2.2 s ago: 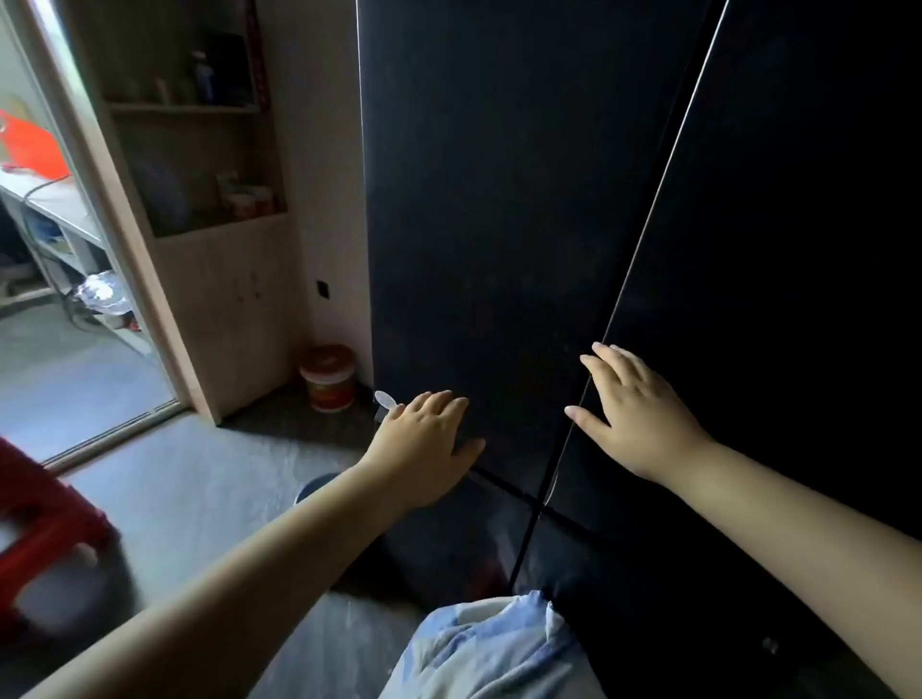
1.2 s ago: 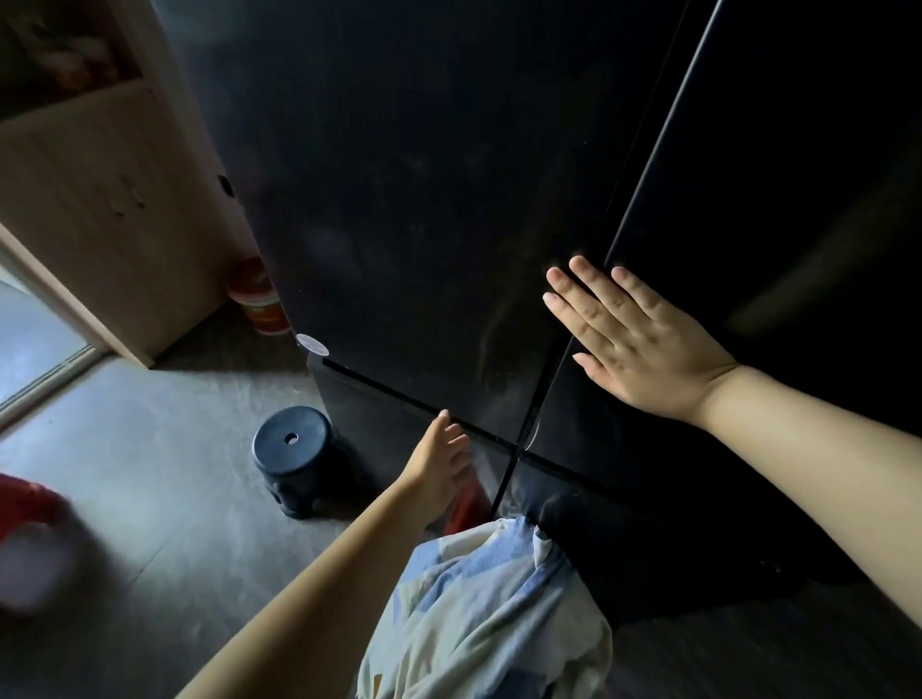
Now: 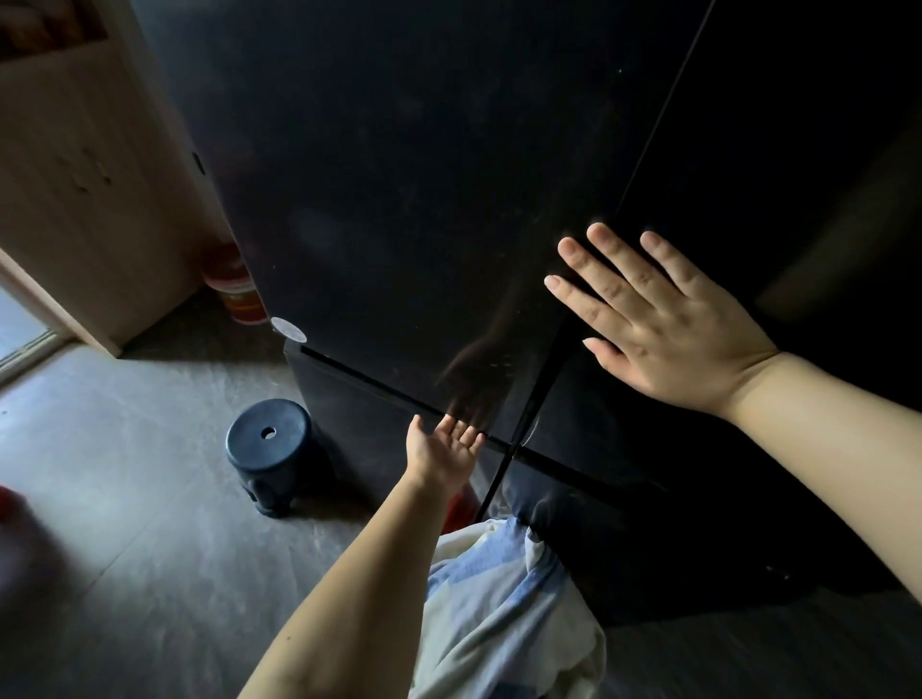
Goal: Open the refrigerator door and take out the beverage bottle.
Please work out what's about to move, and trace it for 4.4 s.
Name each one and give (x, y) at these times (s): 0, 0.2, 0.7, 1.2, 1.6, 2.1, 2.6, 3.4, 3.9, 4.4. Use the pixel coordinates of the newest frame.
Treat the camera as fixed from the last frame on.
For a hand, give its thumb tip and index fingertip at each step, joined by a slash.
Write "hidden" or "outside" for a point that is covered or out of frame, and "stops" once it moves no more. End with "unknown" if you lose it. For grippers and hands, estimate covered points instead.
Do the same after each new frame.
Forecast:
black refrigerator door: (418, 151) (404, 160) (409, 135) (403, 42) outside outside outside outside outside outside
left hand: (424, 412)/(463, 412) (413, 429)/(457, 423) (382, 438)/(443, 439) (406, 324)/(365, 255) (512, 261)/(616, 166) (269, 345)/(380, 249) outside outside (29, 492)/outside (14, 451)/outside
right hand: (583, 328)/(554, 264) (576, 334)/(534, 285) (560, 377)/(554, 291) (510, 405)/(558, 288) (502, 416)/(550, 293) (469, 475)/(451, 353) (136, 553)/outside (110, 541)/(49, 460) (113, 458)/(65, 380) (64, 444)/(27, 359)

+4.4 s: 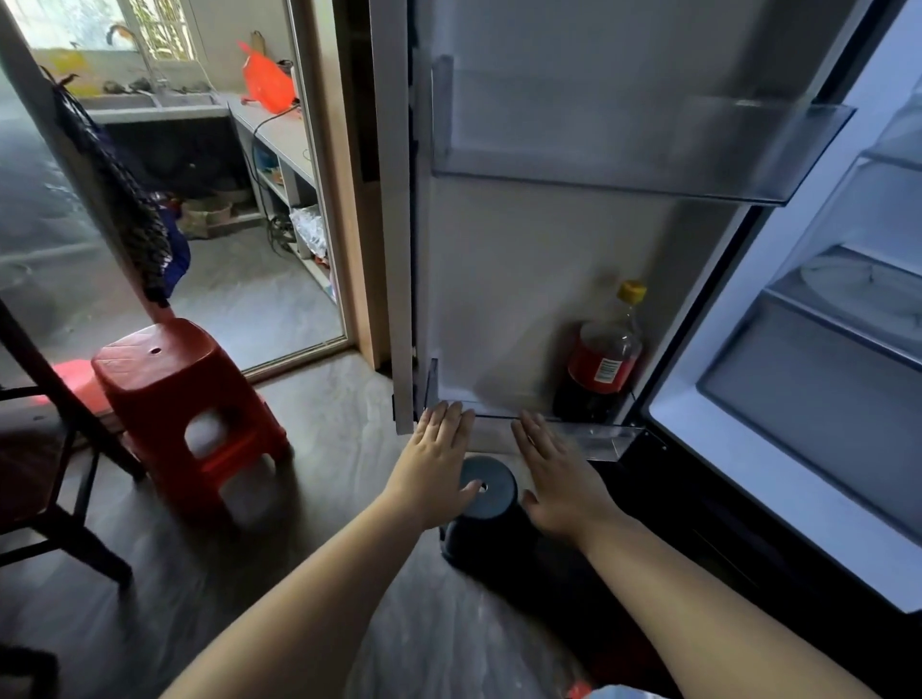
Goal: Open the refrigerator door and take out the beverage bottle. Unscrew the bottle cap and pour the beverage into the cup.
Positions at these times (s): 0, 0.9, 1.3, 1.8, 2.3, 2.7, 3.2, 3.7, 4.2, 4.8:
black refrigerator door: (576, 180) (575, 180) (573, 182) (585, 174) (604, 155) (765, 222) (765, 222) (765, 222) hidden hidden
cola bottle with red label: (599, 365) (602, 370) (608, 384) (625, 359) (633, 450) (618, 530) (397, 635) (14, 695) outside outside
yellow bottle cap: (631, 291) (651, 317) (660, 329) (692, 287) (696, 351) (651, 415) (390, 528) outside outside outside
left hand: (485, 471)/(469, 399) (488, 470)/(465, 399) (490, 470)/(467, 397) (491, 476)/(469, 399) (489, 484)/(473, 403) outside/(600, 580) outside outside unknown
right hand: (516, 480)/(516, 411) (625, 319)/(625, 281) (626, 338)/(652, 326) (662, 305)/(696, 286) (740, 442)/(757, 404) outside/(847, 610) unknown

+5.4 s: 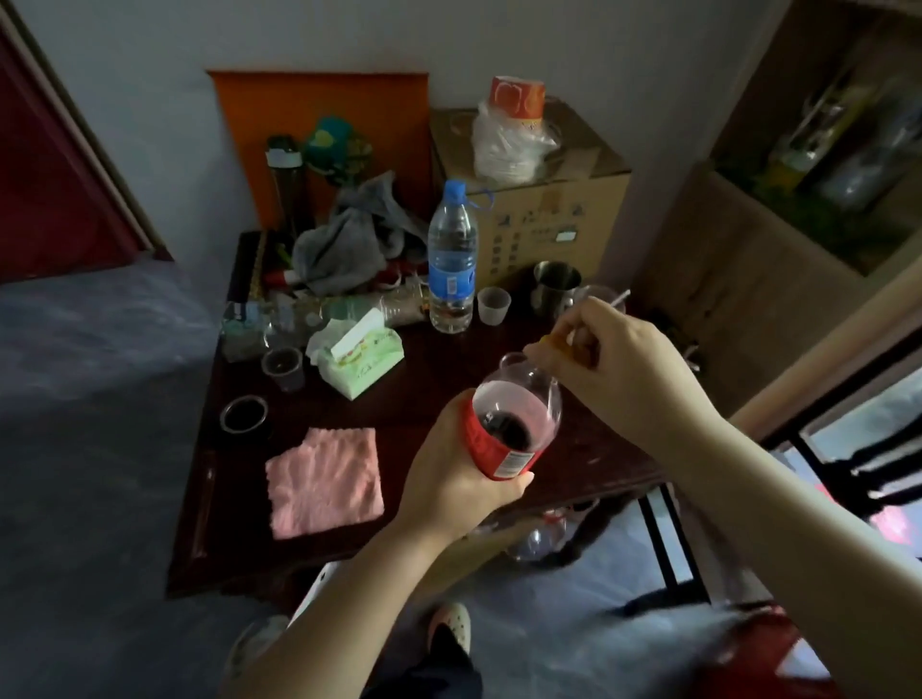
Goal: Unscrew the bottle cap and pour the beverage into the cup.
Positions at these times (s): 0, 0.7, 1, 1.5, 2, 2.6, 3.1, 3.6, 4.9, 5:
cola bottle with red label: (510, 424) (512, 345) (504, 339) (490, 345) (492, 343) (485, 336) (477, 342) (479, 351) stops
yellow bottle cap: (559, 346) (541, 261) (540, 269) (540, 269) (540, 269) (533, 258) (515, 255) (525, 280) stops
left hand: (535, 482)/(495, 396) (528, 387)/(502, 316) (523, 377)/(490, 314) (509, 383)/(472, 316) (507, 383)/(475, 316) (499, 378)/(468, 311) (492, 390)/(465, 312) stops
right hand: (527, 348)/(560, 346) (525, 267)/(537, 263) (514, 246)/(550, 259) (501, 263)/(533, 261) (503, 260)/(549, 269) (495, 243)/(539, 255) (480, 254)/(508, 247) (495, 278)/(520, 263) (511, 278)/(517, 269) (517, 284)/(508, 265)

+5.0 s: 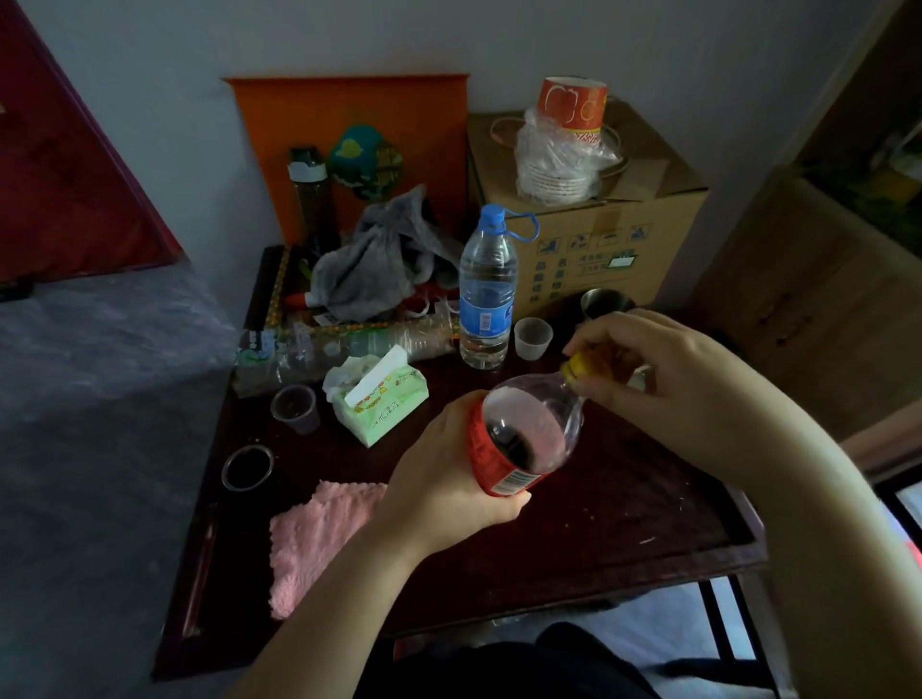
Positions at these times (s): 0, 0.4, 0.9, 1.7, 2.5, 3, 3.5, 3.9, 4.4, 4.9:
cola bottle with red label: (520, 437) (533, 431) (560, 418) (548, 423) (497, 427) (502, 433) stops
yellow bottle cap: (585, 366) (607, 366) (636, 341) (624, 353) (668, 387) (686, 402) (700, 407) stops
left hand: (531, 500)/(502, 396) (544, 492)/(513, 394) (577, 474)/(538, 379) (558, 474)/(523, 385) (508, 468)/(483, 405) (509, 469)/(486, 410) (508, 468)/(487, 405) stops
right hand: (572, 382)/(559, 351) (588, 378)/(580, 363) (626, 367)/(611, 312) (616, 363)/(605, 342) (659, 399)/(650, 375) (676, 416)/(670, 393) (689, 419)/(682, 398) (694, 417)/(686, 394) stops

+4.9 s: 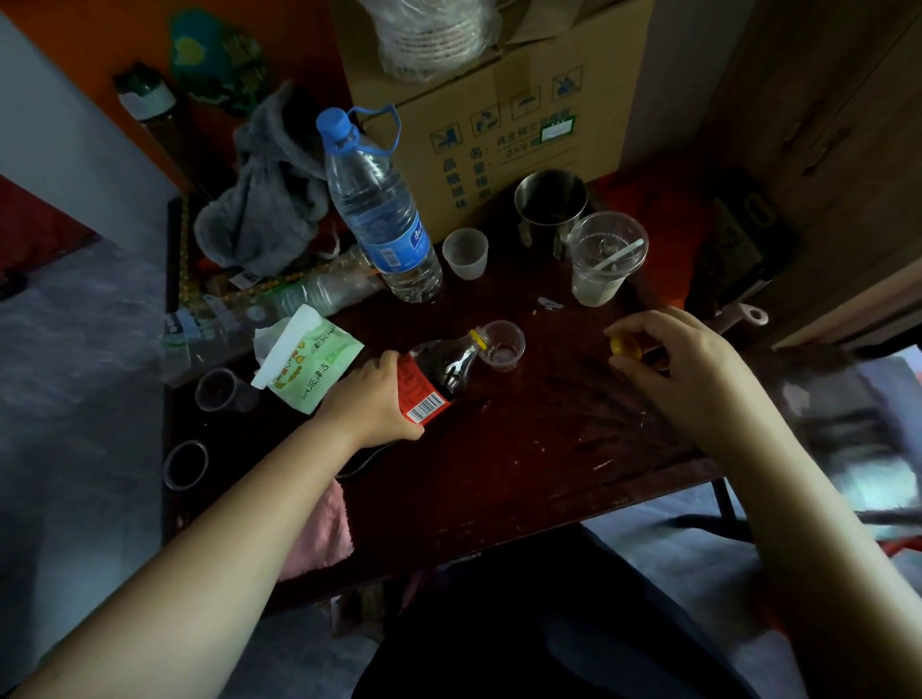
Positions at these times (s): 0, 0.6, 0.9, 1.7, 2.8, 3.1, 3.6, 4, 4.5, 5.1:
yellow bottle cap: (624, 346) (622, 345) (622, 344) (622, 347) (603, 349) (572, 332) (506, 316) (547, 325) (573, 328) (581, 330)
left hand: (426, 425)/(400, 360) (423, 425)/(399, 362) (424, 424)/(399, 361) (423, 424)/(400, 360) (423, 429)/(397, 363) (428, 424)/(399, 355) (434, 444)/(404, 373) (421, 435)/(391, 369) (421, 426)/(395, 362) (421, 422)/(396, 359)
right hand: (612, 362)/(604, 332) (611, 360)/(603, 334) (610, 360)/(604, 332) (610, 360)/(603, 334) (590, 363)/(582, 337) (561, 348)/(552, 319) (500, 334)/(484, 307) (535, 343)/(526, 314) (562, 344)/(553, 315) (570, 345)/(563, 317)

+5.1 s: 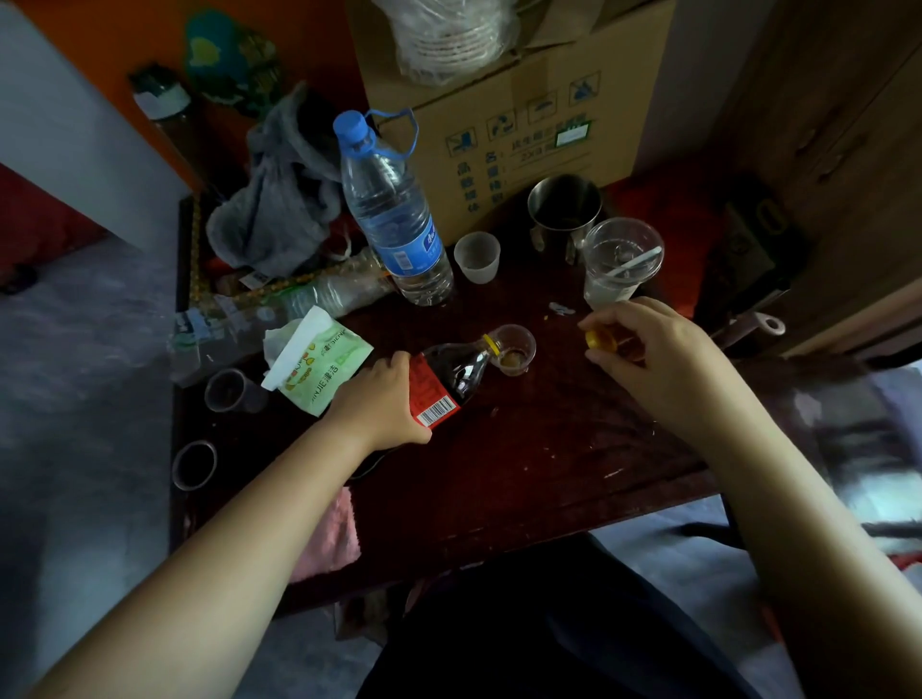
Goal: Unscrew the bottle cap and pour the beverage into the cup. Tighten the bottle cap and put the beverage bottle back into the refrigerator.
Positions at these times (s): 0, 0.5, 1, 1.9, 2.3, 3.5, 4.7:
cola bottle with red label: (431, 391) (429, 397) (444, 404) (456, 414) (445, 423) outside hidden
yellow bottle cap: (599, 339) (597, 344) (527, 326) (490, 346) (480, 371) hidden hidden
left hand: (432, 428)/(408, 363) (433, 438)/(408, 370) (457, 457)/(422, 376) (476, 463)/(429, 385) (457, 482)/(422, 385) outside unknown
right hand: (588, 354)/(581, 325) (587, 359)/(578, 331) (515, 345)/(512, 308) (459, 353)/(497, 336) (501, 393)/(461, 341) unknown

